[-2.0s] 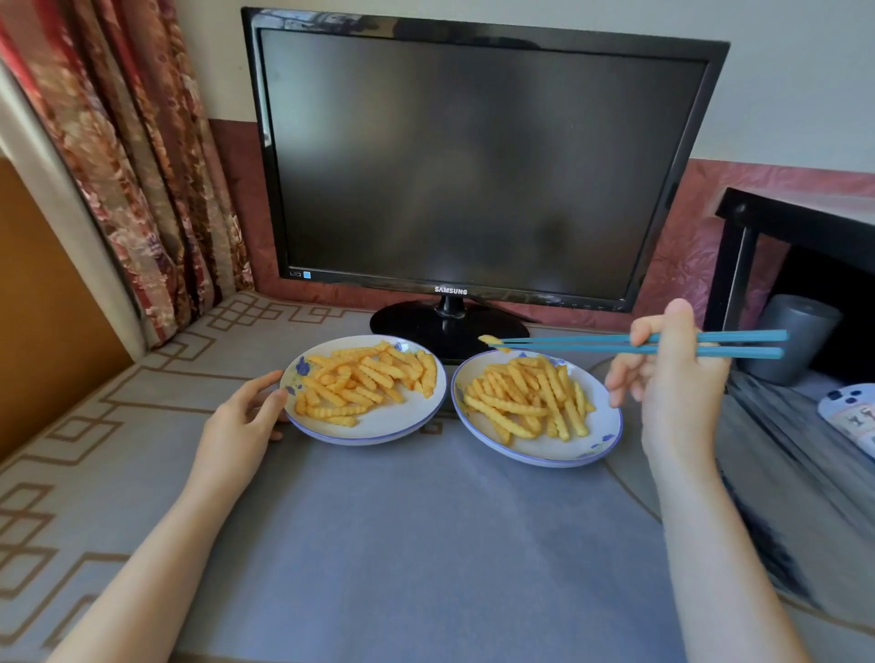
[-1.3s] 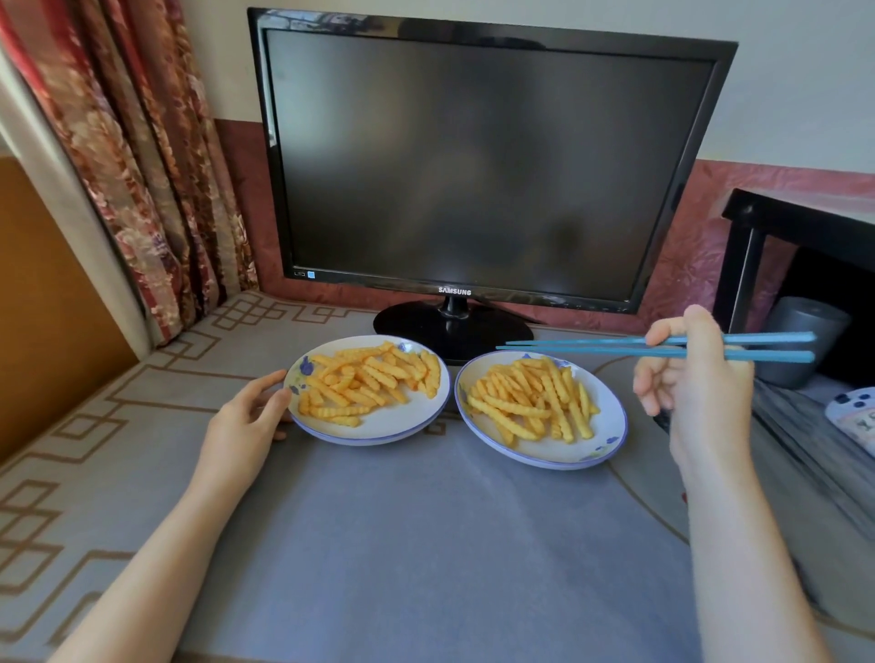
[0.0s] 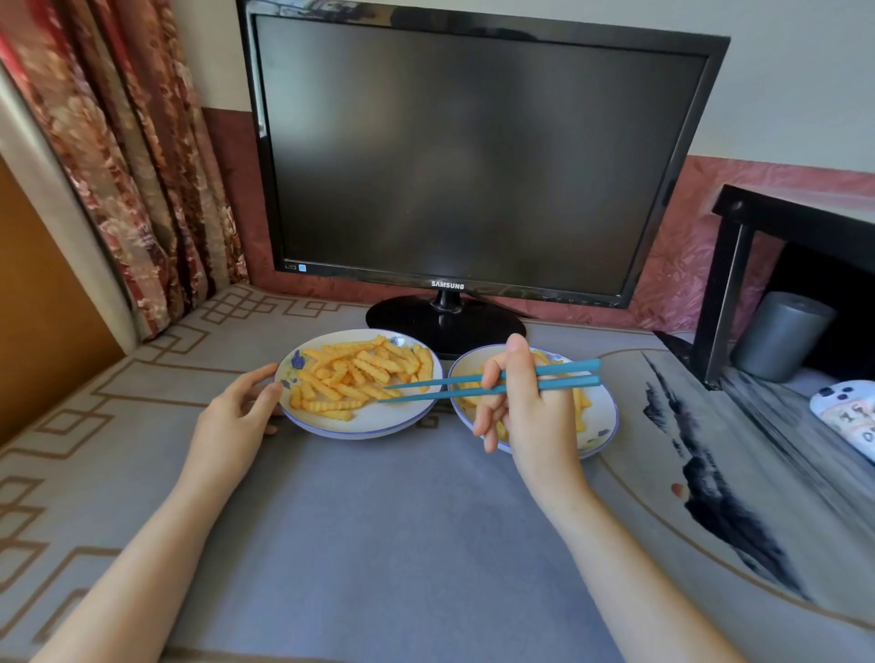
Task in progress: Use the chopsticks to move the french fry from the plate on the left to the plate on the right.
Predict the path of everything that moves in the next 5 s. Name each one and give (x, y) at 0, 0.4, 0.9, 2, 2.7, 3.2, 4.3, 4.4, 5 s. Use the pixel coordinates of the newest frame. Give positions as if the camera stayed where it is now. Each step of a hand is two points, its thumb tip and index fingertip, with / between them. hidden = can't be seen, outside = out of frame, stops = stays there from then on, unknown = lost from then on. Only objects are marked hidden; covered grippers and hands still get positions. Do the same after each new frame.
pair of blue chopsticks: (492, 384) (505, 379) (544, 359) (661, 336) (454, 388) (479, 383) (644, 351) (647, 351) (474, 384)
crinkle-cut french fry: (388, 390) (388, 401) (414, 377) hidden hidden hidden hidden hidden hidden
crinkle-cut french fry: (334, 405) (334, 405) (334, 405) (334, 405) (334, 405) (348, 411) (491, 383) (490, 383) hidden
right hand: (513, 340)/(485, 388) (520, 334)/(500, 385) (570, 314)/(539, 363) (682, 300)/(651, 333) (476, 347)/(451, 391) (503, 336)/(482, 388) (670, 304)/(642, 343) (672, 302)/(642, 344) (488, 336)/(471, 388)

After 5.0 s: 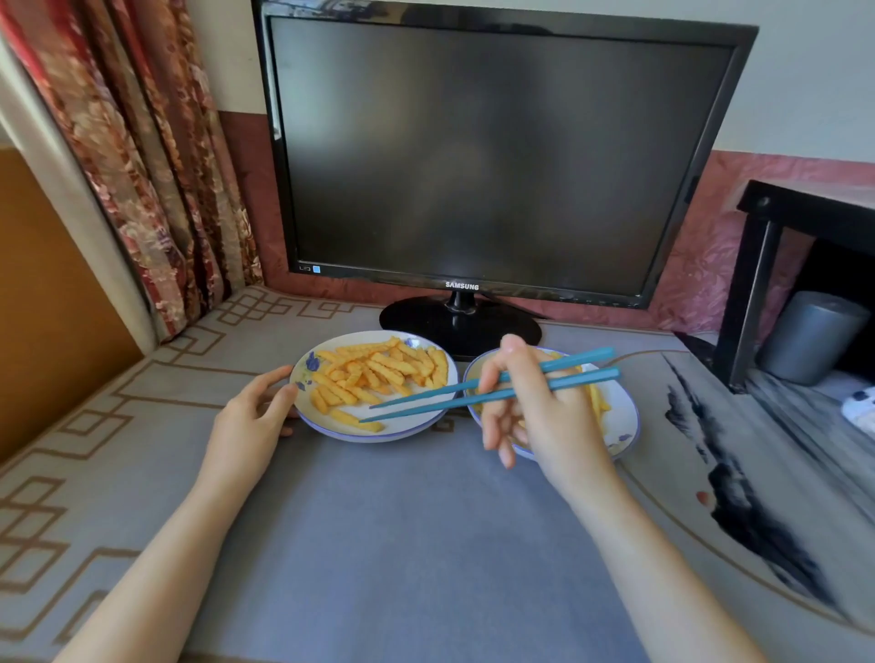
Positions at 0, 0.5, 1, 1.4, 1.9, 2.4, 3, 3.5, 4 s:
pair of blue chopsticks: (492, 388) (506, 385) (701, 342) (699, 357) (546, 362) (470, 389) (627, 344) (730, 360) (685, 342)
crinkle-cut french fry: (357, 421) (371, 418) (525, 344) hidden hidden hidden hidden hidden hidden
crinkle-cut french fry: (365, 395) (365, 395) (365, 395) (365, 395) (365, 395) (365, 397) (461, 342) (549, 367) hidden
right hand: (506, 339)/(489, 392) (534, 330)/(514, 385) (731, 305)/(697, 339) (730, 313)/(695, 346) (571, 315)/(544, 362) (486, 345)/(461, 393) (659, 301)/(629, 346) (769, 318)/(736, 351) (716, 302)/(684, 340)

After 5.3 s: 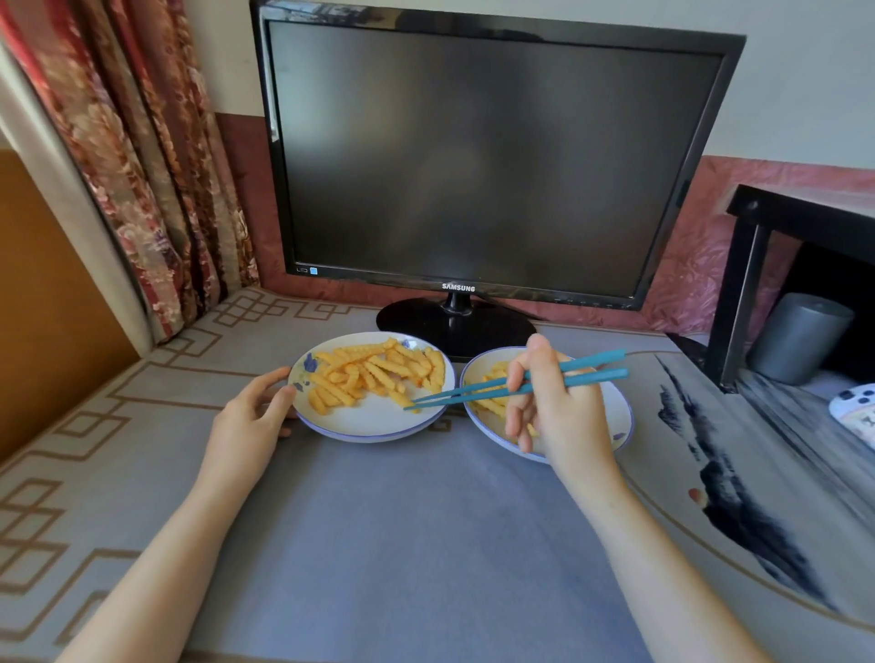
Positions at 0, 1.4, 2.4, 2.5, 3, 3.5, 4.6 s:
pair of blue chopsticks: (520, 385) (733, 352) (705, 353) (690, 347) (542, 370) (524, 376) (667, 347)
crinkle-cut french fry: (402, 401) (576, 354) hidden hidden hidden hidden hidden
crinkle-cut french fry: hidden hidden hidden hidden (434, 361) (435, 362) (516, 337)
right hand: (525, 337)/(515, 393) (758, 317)/(716, 348) (730, 314)/(688, 348) (715, 306)/(675, 344) (551, 331)/(529, 374) (535, 336)/(512, 383) (692, 309)/(655, 348)

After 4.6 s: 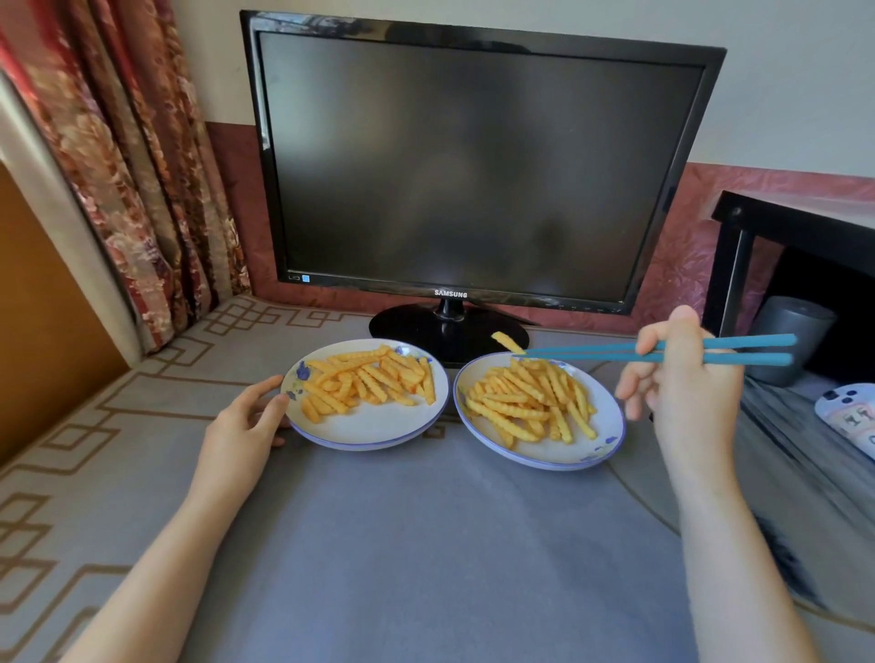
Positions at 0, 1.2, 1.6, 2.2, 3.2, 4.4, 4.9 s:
pair of blue chopsticks: (656, 351) (512, 390) (531, 381) (530, 379) (588, 360) (603, 350) (507, 343)
long crinkle-cut french fry: (429, 383) (429, 383) (430, 379) (426, 378) (439, 349) hidden hidden
right hand: (679, 314)/(644, 352) (512, 350)/(501, 396) (544, 339)/(518, 391) (552, 336)/(518, 382) (619, 316)/(584, 360) (622, 301)/(592, 349) (523, 303)/(498, 346)

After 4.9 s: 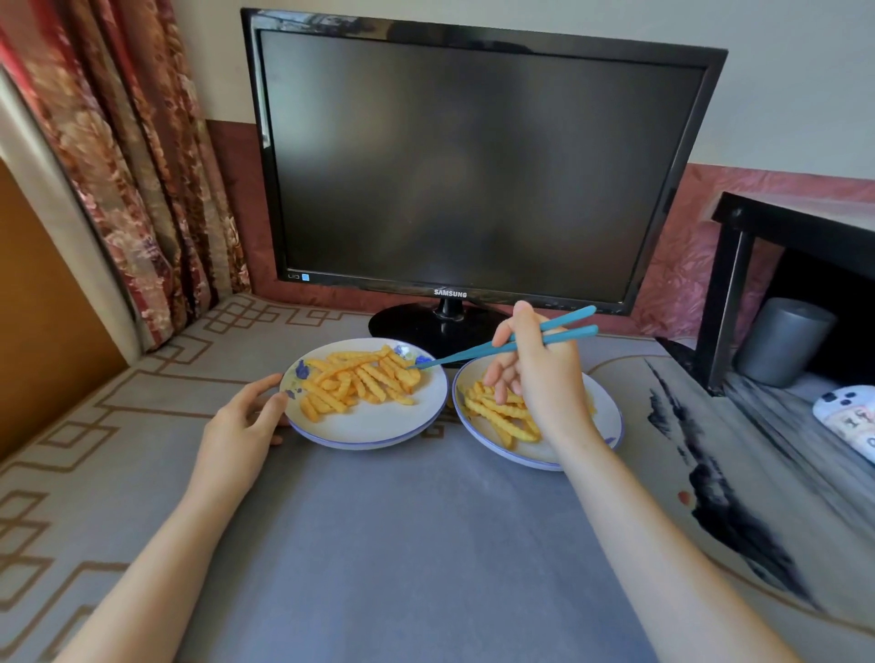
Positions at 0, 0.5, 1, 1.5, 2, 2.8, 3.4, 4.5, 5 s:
pair of blue chopsticks: (506, 343) (548, 343) (702, 362) (652, 358) (581, 364) (484, 327) (530, 322) (658, 337) (491, 368)
crinkle-cut french fry: (412, 375) (432, 358) hidden hidden hidden (445, 394) (440, 373) hidden hidden
left hand: (276, 392)/(283, 374) (276, 392)/(283, 374) (277, 392)/(285, 374) (290, 393)/(286, 372) (283, 406)/(282, 373) (255, 396)/(253, 380) (256, 396)/(255, 379) (275, 405)/(279, 380) (282, 401)/(283, 381)
right hand: (522, 304)/(498, 346) (576, 305)/(547, 342) (724, 322)/(691, 359) (676, 310)/(639, 358) (589, 319)/(569, 368) (482, 279)/(470, 324) (550, 277)/(523, 320) (676, 297)/(644, 335) (501, 323)/(485, 373)

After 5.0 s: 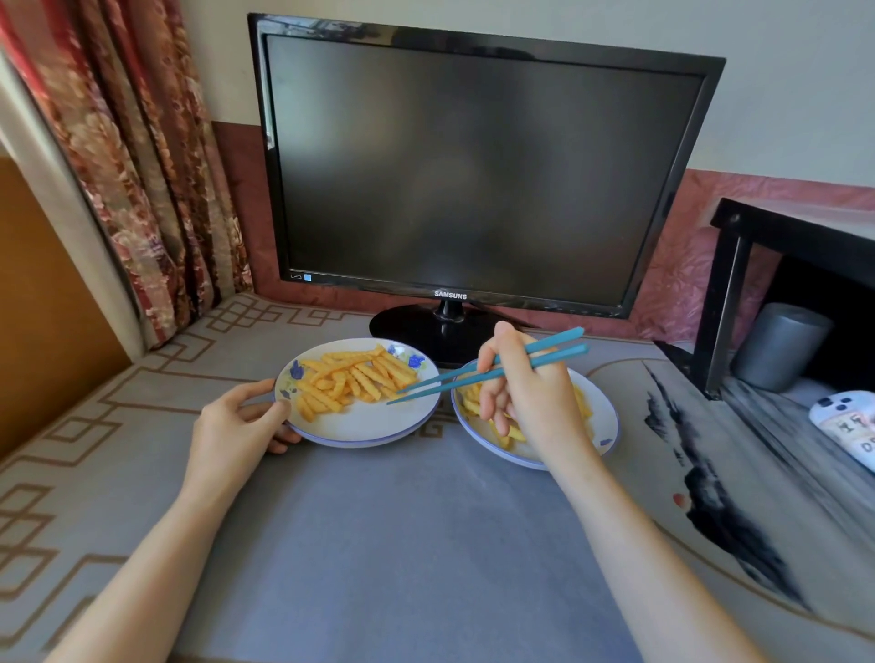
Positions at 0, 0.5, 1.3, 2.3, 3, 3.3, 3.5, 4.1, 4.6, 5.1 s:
pair of blue chopsticks: (489, 369) (493, 373) (665, 379) (514, 346) (523, 352) (665, 369) (743, 398) (736, 417) (608, 373) (477, 366)
crinkle-cut french fry: (392, 396) (398, 396) (498, 395) hidden hidden hidden hidden hidden hidden hidden
thick crinkle-cut french fry: (399, 368) (399, 368) (399, 368) (399, 368) (411, 367) (504, 363) (563, 376) (579, 400) stops
right hand: (499, 325)/(483, 373) (504, 330)/(486, 377) (696, 329)/(668, 377) (527, 304)/(507, 347) (549, 306)/(520, 352) (701, 326)/(666, 369) (785, 357)/(740, 395) (771, 376)/(726, 414) (636, 332)/(603, 374) (489, 324)/(470, 368)

